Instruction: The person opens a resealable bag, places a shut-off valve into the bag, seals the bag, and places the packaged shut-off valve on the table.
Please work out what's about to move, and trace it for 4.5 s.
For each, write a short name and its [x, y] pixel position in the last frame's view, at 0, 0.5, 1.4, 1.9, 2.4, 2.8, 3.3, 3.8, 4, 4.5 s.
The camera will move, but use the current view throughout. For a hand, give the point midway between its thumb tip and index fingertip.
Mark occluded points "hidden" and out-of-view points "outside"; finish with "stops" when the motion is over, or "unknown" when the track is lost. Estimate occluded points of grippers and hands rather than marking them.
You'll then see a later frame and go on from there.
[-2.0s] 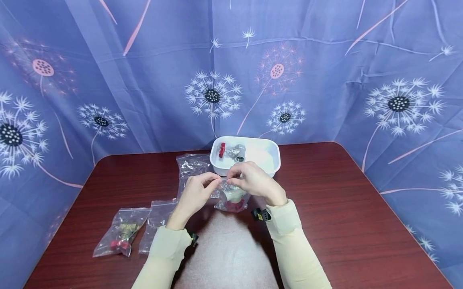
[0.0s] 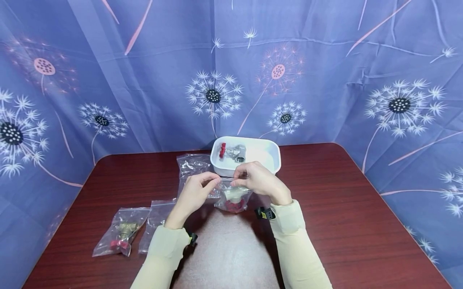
right hand: [236, 185] [238, 185] [240, 187] [241, 186] [244, 185] [243, 184] [245, 183] [248, 184] [247, 183] [250, 182]

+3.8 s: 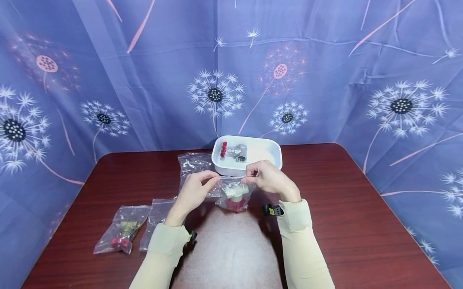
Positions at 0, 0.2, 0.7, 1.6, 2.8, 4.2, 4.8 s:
clear zip bag containing a red-handled valve: [235, 194] [235, 194] [235, 194] [235, 194] [234, 193] [207, 218] [206, 227]
left hand: [222, 179] [222, 179] [222, 179] [220, 178] [229, 189] [203, 208] [201, 217]
right hand: [249, 183] [248, 182] [252, 181] [256, 182] [245, 190] [217, 213] [214, 221]

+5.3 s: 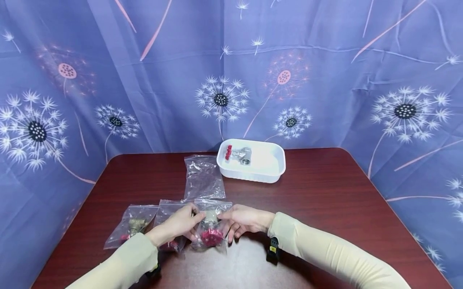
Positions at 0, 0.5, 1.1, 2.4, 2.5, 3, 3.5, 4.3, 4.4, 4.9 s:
empty clear zip bag: [203, 177] [203, 177] [203, 177] [206, 179] [206, 177] [203, 168] [207, 168] [215, 171] stops
left hand: [205, 216] [200, 214] [195, 196] [194, 174] [193, 170] [193, 164] [198, 165] [204, 169] [205, 169] [206, 163]
right hand: [221, 224] [229, 221] [240, 212] [234, 172] [235, 169] [233, 158] [243, 150] [237, 148] [235, 152] [232, 164]

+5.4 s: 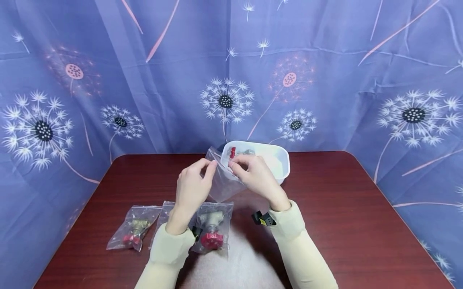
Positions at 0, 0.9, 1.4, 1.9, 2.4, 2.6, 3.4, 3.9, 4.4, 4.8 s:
empty clear zip bag: [224, 177] [234, 178] [241, 178] [240, 173] [240, 182] [242, 187] [240, 186] stops
left hand: [216, 164] [227, 180] [228, 186] [229, 181] [224, 166] [232, 176] [228, 180] [224, 182] stops
right hand: [233, 168] [242, 160] [256, 158] [256, 159] [254, 167] [255, 171] [260, 155] [254, 144] [252, 152] [255, 150]

